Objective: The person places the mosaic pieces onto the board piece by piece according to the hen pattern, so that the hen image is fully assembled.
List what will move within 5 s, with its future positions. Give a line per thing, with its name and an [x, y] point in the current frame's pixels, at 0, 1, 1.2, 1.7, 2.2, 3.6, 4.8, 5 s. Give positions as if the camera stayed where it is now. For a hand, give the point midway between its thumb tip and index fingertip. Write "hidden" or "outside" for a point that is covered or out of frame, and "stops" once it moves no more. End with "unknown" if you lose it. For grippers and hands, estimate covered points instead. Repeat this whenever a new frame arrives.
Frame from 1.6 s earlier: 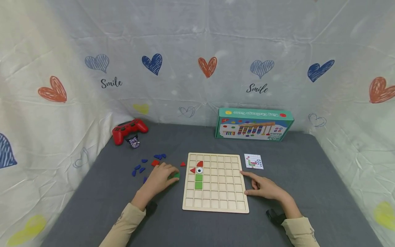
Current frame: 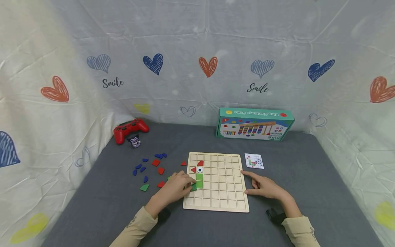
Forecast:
dark green quarter-circle tile: [194, 187] [199, 192] stops
light green square tile: [170, 178] [170, 178] [170, 178] hidden hidden [177, 181] [202, 192] [205, 193]
left hand: [193, 187] [195, 193] [196, 193] [193, 190] [180, 186] [177, 183] [202, 194] [204, 194]

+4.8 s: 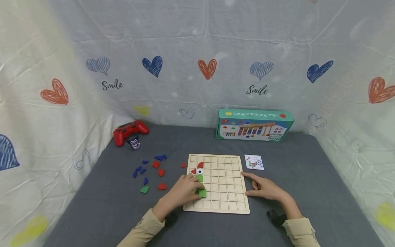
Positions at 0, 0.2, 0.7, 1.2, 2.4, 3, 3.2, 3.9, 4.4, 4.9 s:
dark green quarter-circle tile: [144, 189] [144, 189] [144, 189] [144, 189] hidden [143, 190] [143, 190] [147, 194] [150, 195] [152, 197]
left hand: [202, 195] [204, 196] [207, 197] [202, 195] [158, 194] [147, 193] [147, 193] [146, 196] [149, 198] [152, 199]

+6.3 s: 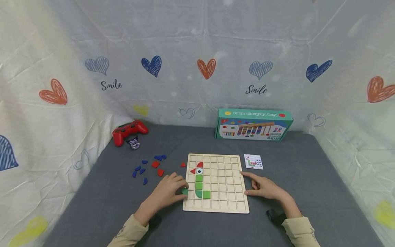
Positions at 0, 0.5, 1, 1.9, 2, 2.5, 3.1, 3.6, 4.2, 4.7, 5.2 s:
dark green quarter-circle tile: [185, 192] [197, 192] [204, 193] [213, 194] stops
left hand: [186, 194] [198, 194] [207, 195] [215, 198] [216, 198] [214, 198] [214, 197] [214, 196] [213, 197] [212, 198] [204, 192]

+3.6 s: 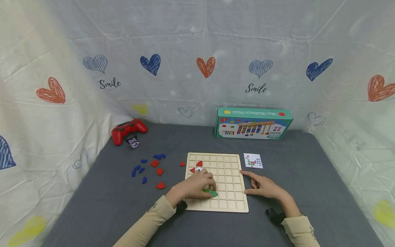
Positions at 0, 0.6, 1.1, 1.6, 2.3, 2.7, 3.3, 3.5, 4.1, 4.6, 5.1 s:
red quarter-circle tile: [160, 172] [160, 172] [160, 172] [160, 172] [160, 172] [160, 172] [160, 172] [160, 172] [162, 172] [173, 174] [187, 176]
left hand: [213, 195] [213, 197] [211, 197] [204, 191] [179, 182] [166, 177] [162, 174] [161, 174] [163, 174] [174, 176] [188, 177]

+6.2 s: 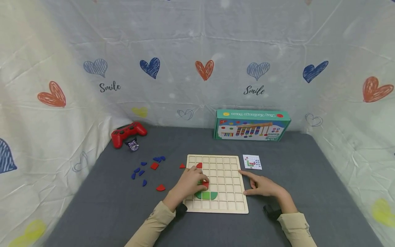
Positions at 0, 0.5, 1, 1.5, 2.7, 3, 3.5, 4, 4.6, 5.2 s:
red square tile: [154, 166] [154, 166] [154, 166] [154, 166] [154, 166] [155, 166] [155, 167] [156, 168] [161, 171] [169, 173]
left hand: [207, 187] [207, 187] [207, 186] [196, 181] [158, 172] [154, 169] [153, 168] [154, 169] [159, 172] [168, 174]

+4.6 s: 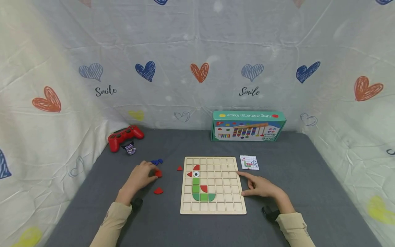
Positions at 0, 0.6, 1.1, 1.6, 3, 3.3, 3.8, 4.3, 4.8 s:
red square tile: [159, 174] [167, 175] [176, 177] [185, 181] [209, 188] stops
left hand: [157, 175] [166, 177] [175, 179] [184, 182] [208, 190] [210, 191] [211, 191] [206, 189] [191, 188]

